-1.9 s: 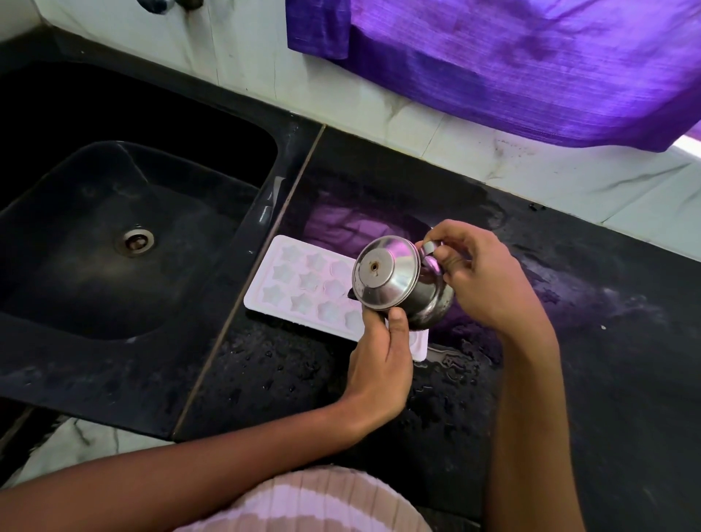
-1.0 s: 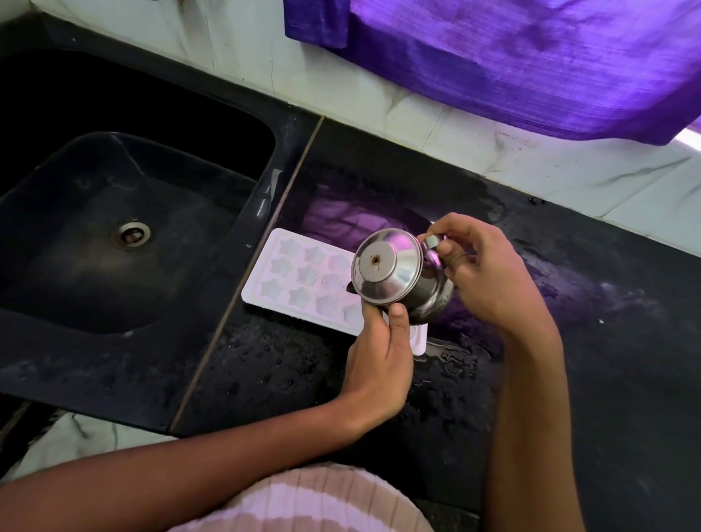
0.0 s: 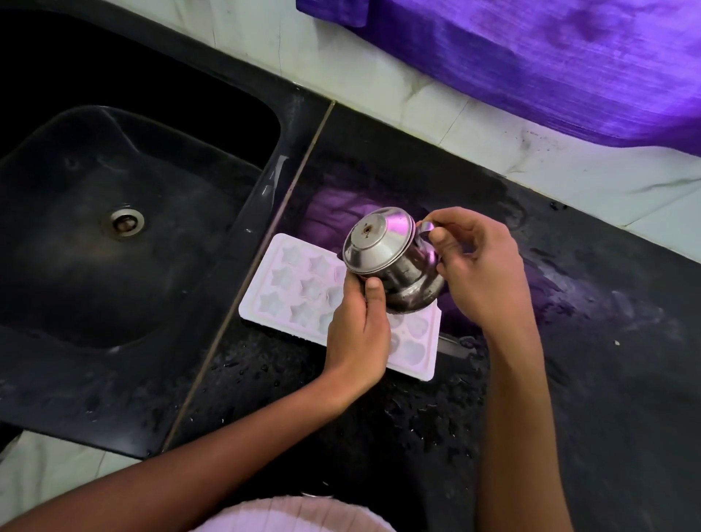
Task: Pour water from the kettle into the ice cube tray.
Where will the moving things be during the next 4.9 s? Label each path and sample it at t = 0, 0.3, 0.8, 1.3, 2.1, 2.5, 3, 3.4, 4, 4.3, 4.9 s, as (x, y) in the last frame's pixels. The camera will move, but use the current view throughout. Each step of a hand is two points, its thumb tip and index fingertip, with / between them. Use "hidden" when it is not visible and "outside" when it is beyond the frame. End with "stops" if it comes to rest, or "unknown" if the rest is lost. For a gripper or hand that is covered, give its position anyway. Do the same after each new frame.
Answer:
small steel kettle: (393, 258) (389, 254) (390, 252) (393, 244) (386, 272) (390, 269) (389, 267) (377, 280) (376, 286) (378, 286) (377, 269)
left hand: (378, 276)/(382, 256) (375, 271)/(379, 255) (377, 271)/(381, 254) (382, 269)/(376, 234) (386, 296)/(382, 278) (391, 296)/(388, 273) (401, 302)/(375, 254) (394, 318)/(364, 269) (394, 323)/(367, 278) (397, 323)/(370, 277) (402, 318)/(355, 252)
right hand: (431, 226)/(416, 219) (423, 219)/(410, 213) (426, 217)/(411, 214) (447, 219)/(426, 211) (427, 233)/(407, 235) (434, 229)/(412, 230) (440, 229)/(415, 226) (421, 236)/(396, 238) (416, 237)/(392, 242) (418, 235)/(393, 240) (432, 223)/(406, 220)

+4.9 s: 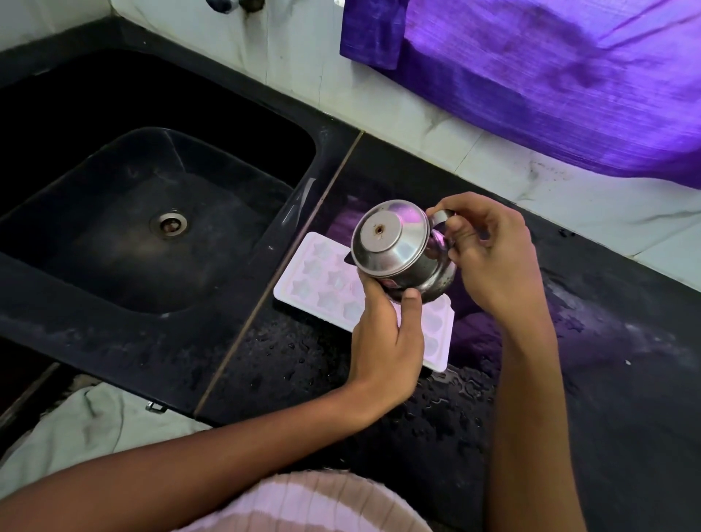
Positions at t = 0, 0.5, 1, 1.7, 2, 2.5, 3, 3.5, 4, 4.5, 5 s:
small steel kettle: (402, 250) (389, 229) (383, 229) (387, 223) (386, 220) (378, 236) (380, 233) (381, 230) (359, 250) (367, 254) (373, 243)
left hand: (423, 290)/(383, 238) (393, 252)/(371, 223) (388, 249)/(376, 231) (394, 249)/(378, 223) (395, 249)/(367, 213) (390, 266)/(369, 235) (392, 263)/(374, 234) (396, 263)/(367, 225) (384, 281)/(354, 247) (389, 284)/(367, 256) (397, 277)/(374, 247)
right hand: (450, 213)/(429, 209) (429, 195)/(413, 190) (412, 191)/(397, 189) (418, 184)/(403, 179) (426, 186)/(407, 180) (403, 193)/(387, 190) (406, 189)/(388, 186) (417, 189)/(397, 186) (388, 206)/(365, 207) (392, 204)/(369, 206) (402, 195)/(379, 196)

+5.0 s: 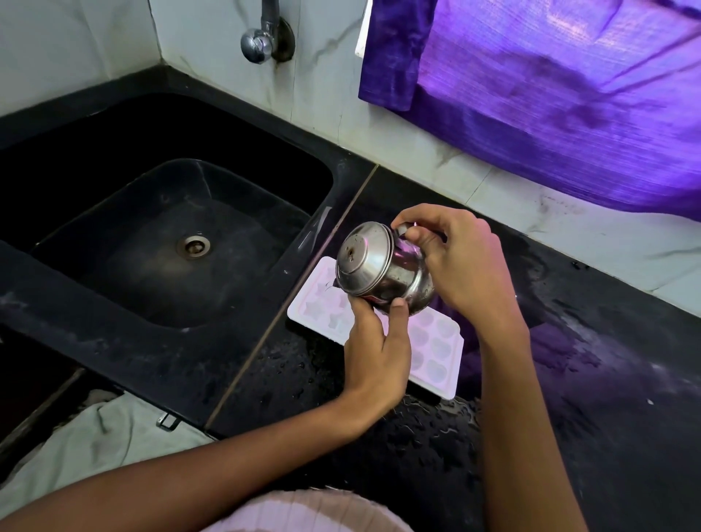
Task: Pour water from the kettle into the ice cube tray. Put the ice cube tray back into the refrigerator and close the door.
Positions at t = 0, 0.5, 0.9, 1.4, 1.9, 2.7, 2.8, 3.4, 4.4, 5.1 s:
small steel kettle: (383, 268) (384, 266) (388, 241) (399, 204) stops
white ice cube tray: (375, 328) (375, 328) (375, 328) (375, 328) (375, 328) (375, 328) (375, 328) (375, 328) (378, 323) (307, 298)
left hand: (405, 300)/(384, 271) (398, 298)/(369, 260) (397, 255)/(373, 227) (403, 207)/(389, 192) (397, 204)/(383, 188) (366, 201)/(360, 185) (361, 205)/(358, 192) (311, 273)/(313, 259) (293, 305)/(303, 286) (201, 299)/(211, 269)
right hand: (411, 223)/(390, 224) (420, 230)/(399, 225) (436, 231)/(421, 219) (434, 215)/(427, 200) (430, 215)/(424, 200) (438, 230)/(443, 208) (443, 240)/(443, 220) (471, 349)/(472, 326) (460, 369)/(454, 355) (400, 326)/(393, 311)

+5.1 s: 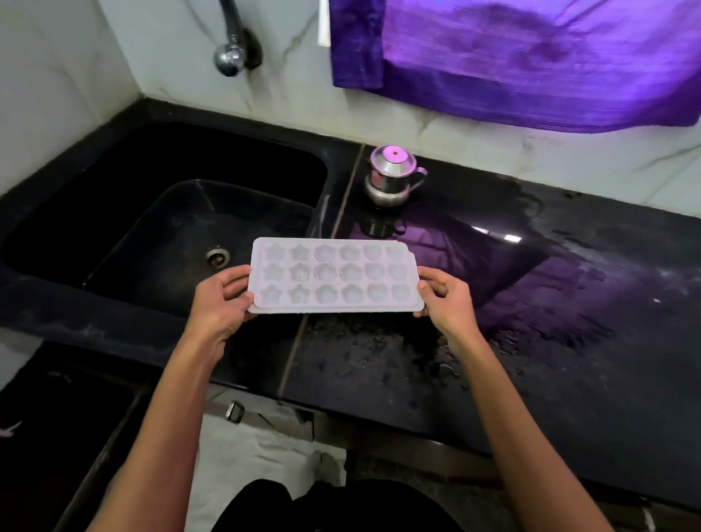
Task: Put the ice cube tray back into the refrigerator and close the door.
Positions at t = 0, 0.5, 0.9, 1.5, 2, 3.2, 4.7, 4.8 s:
white ice cube tray: (336, 275) (106, 363) outside hidden hidden hidden hidden hidden
left hand: (248, 295)/(249, 268) outside outside unknown
right hand: (421, 281)/(413, 271) (232, 305)/(215, 298) outside outside unknown

